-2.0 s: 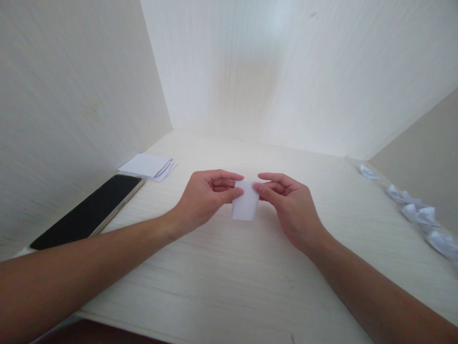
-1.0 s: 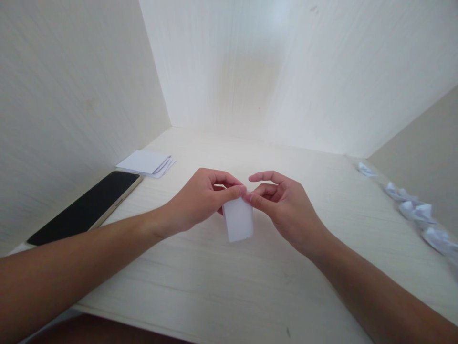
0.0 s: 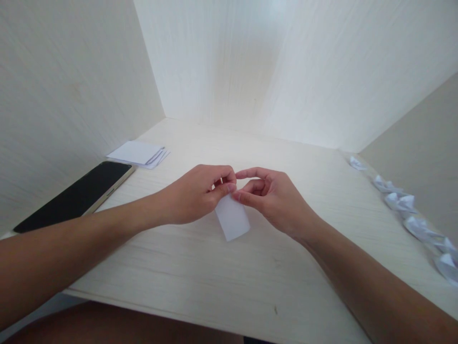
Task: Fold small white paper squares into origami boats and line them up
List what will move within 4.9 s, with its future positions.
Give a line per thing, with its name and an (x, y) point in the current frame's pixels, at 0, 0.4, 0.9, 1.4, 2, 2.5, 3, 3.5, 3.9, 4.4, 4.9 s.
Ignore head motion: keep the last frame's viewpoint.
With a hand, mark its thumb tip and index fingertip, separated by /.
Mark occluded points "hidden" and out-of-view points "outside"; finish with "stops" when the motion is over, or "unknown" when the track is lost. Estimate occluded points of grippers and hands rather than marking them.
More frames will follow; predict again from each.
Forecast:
small folded white paper: (231, 215) (225, 186) (226, 189) (220, 179) (219, 190) (221, 184) (221, 181) (222, 180) (228, 175) stops
left hand: (234, 187)/(229, 196) (223, 160)/(218, 170) (236, 175)/(228, 164) (225, 165)/(219, 151) (235, 184)/(237, 168) (238, 176)/(234, 160) (244, 179)/(236, 170) (243, 182)/(240, 180) (245, 175)/(244, 170) (242, 173)/(244, 159) (243, 174)/(242, 175)
right hand: (230, 193)/(231, 179) (236, 188)/(237, 177) (235, 187)/(235, 177) (242, 192)/(239, 175) (228, 192)/(234, 193) (238, 186)/(236, 186) (236, 188)/(229, 190) (234, 185)/(234, 191) (236, 184)/(239, 190) (237, 183)/(238, 186) (236, 184)/(240, 189)

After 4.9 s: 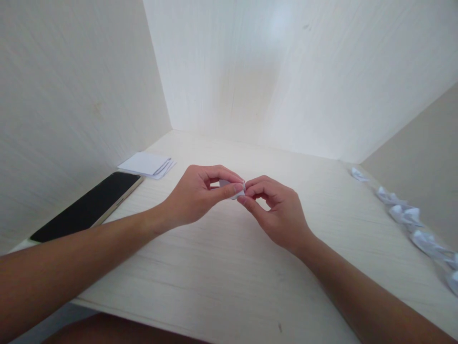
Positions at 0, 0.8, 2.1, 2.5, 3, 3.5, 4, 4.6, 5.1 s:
small folded white paper: (233, 189) (235, 192) (241, 191) (242, 192) (241, 192) (240, 193) (239, 193) (241, 197) (240, 200)
right hand: (239, 196)/(243, 201) (246, 191)/(247, 193) (249, 190)/(259, 177) (250, 190)/(259, 177) (249, 191)/(259, 179) (249, 190)/(259, 176) (250, 183)/(258, 175) (246, 182)/(255, 180) (245, 186)/(253, 183)

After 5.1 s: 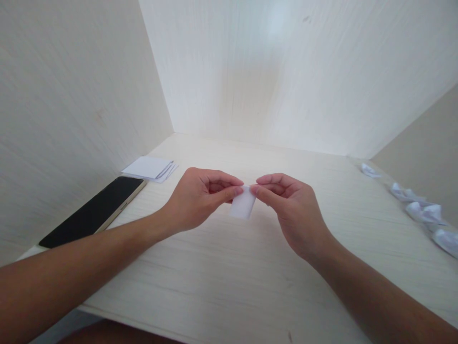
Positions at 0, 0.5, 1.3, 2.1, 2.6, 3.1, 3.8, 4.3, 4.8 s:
small folded white paper: (243, 202) (241, 203) (243, 206) (236, 205) (229, 184) (238, 195) (233, 200) (230, 209) (225, 212)
left hand: (246, 190)/(246, 187) (245, 188)/(244, 189) (247, 193)/(242, 196) (243, 192)/(237, 198) (232, 167)/(222, 175) (247, 203)/(241, 192) (236, 205)/(239, 188) (239, 215)/(244, 198) (233, 219)/(244, 198)
right hand: (247, 187)/(256, 184) (245, 188)/(252, 185) (245, 190)/(250, 186) (238, 195)/(242, 193) (229, 213)/(231, 205) (243, 189)/(248, 204) (241, 197)/(249, 212) (242, 206)/(245, 219) (238, 211)/(242, 223)

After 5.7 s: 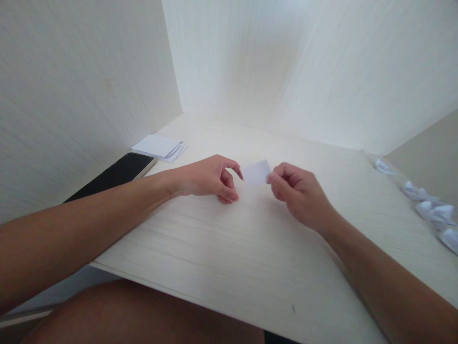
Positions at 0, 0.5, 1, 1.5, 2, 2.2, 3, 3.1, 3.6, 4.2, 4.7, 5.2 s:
small folded white paper: (255, 174) (243, 193) (241, 193) (256, 165) (251, 175) (255, 179) (257, 179) (257, 178) (253, 180) (243, 198) (244, 201) (247, 202)
left hand: (239, 201)/(246, 184) (260, 190)/(254, 182) (252, 175)/(245, 180) (255, 171)/(250, 159) (260, 159)/(257, 172) (265, 175)/(259, 177) (264, 189)/(254, 170) (263, 187)/(254, 169) (250, 173)/(251, 165) (236, 190)/(233, 189) (241, 187)/(244, 189) (240, 197)/(237, 204)
right hand: (268, 174)/(276, 188) (255, 188)/(266, 202) (255, 190)/(264, 205) (266, 167)/(268, 181) (261, 175)/(261, 176) (263, 174)/(262, 175) (262, 173)/(264, 164) (262, 173)/(264, 163) (271, 176)/(265, 176) (251, 198)/(246, 194) (250, 199)/(244, 196) (248, 196)/(247, 200)

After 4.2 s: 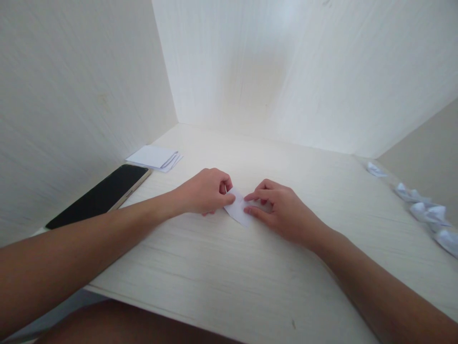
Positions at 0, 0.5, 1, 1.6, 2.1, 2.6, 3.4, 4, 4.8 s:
left hand: (232, 199)/(229, 198) (237, 196)/(240, 198) (237, 206)/(234, 213) (235, 204)/(233, 213) (234, 203)/(234, 210) (236, 206)/(234, 212) (237, 205)/(235, 212) (236, 205)/(235, 212) (239, 207)/(234, 212)

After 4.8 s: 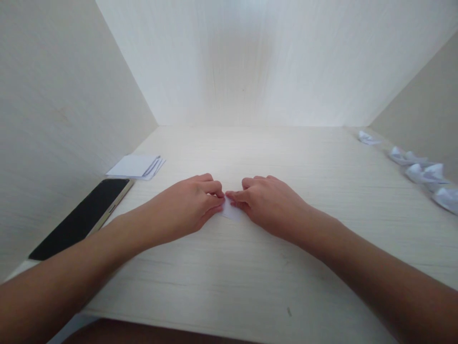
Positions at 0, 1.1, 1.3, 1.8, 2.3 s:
small folded white paper: (230, 207) (228, 216) (228, 211) (229, 222) (227, 221)
left hand: (225, 203)/(223, 208) (220, 243)/(224, 219) (224, 253)/(225, 220) (224, 255)/(220, 226) (227, 261)/(222, 233)
right hand: (236, 197)/(229, 201) (232, 203)/(219, 207) (229, 207)/(213, 202) (226, 217)/(224, 193) (224, 211)/(227, 198)

